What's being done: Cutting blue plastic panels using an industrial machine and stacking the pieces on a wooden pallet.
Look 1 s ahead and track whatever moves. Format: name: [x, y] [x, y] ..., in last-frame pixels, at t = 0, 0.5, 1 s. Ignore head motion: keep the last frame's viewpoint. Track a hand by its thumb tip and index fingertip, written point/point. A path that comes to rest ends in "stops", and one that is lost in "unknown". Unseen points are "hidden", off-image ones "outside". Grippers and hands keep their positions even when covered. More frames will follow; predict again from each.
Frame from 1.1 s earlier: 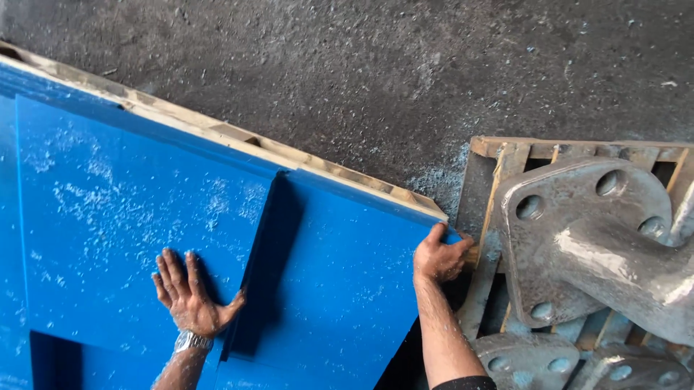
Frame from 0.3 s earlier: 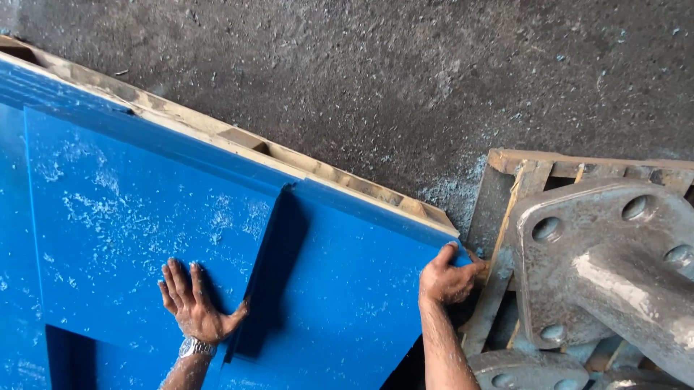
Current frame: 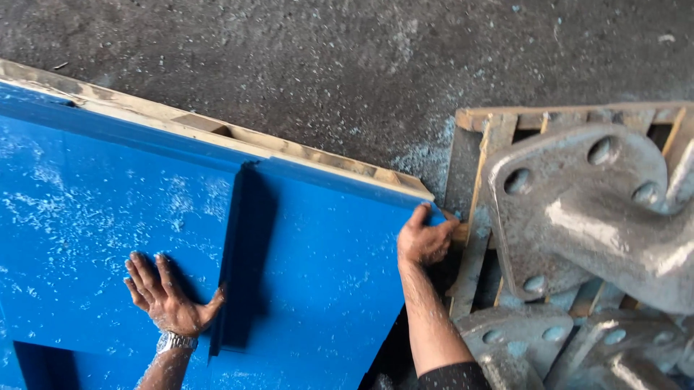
blue plastic panel: [312, 282] [336, 286] [327, 292]
left hand: [228, 288]/[160, 257] [244, 297]/[184, 270] [242, 302]/[191, 290]
right hand: [426, 205]/[438, 215] [423, 282]/[426, 269] [401, 348]/[407, 333]

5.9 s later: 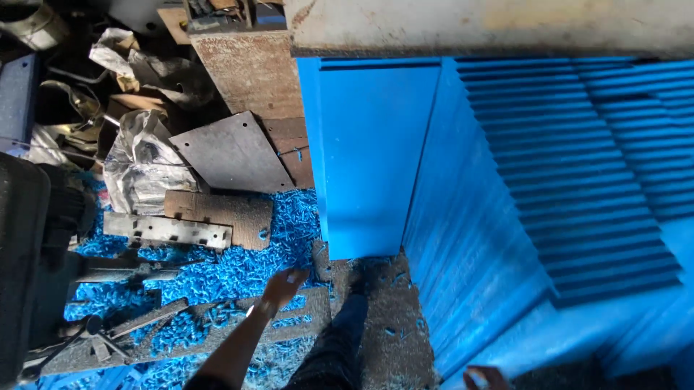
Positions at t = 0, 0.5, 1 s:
blue plastic panel: [372, 160] [380, 131] [392, 129]
left hand: [306, 274]/[302, 277] [325, 82]/[317, 86] [326, 86]/[310, 95]

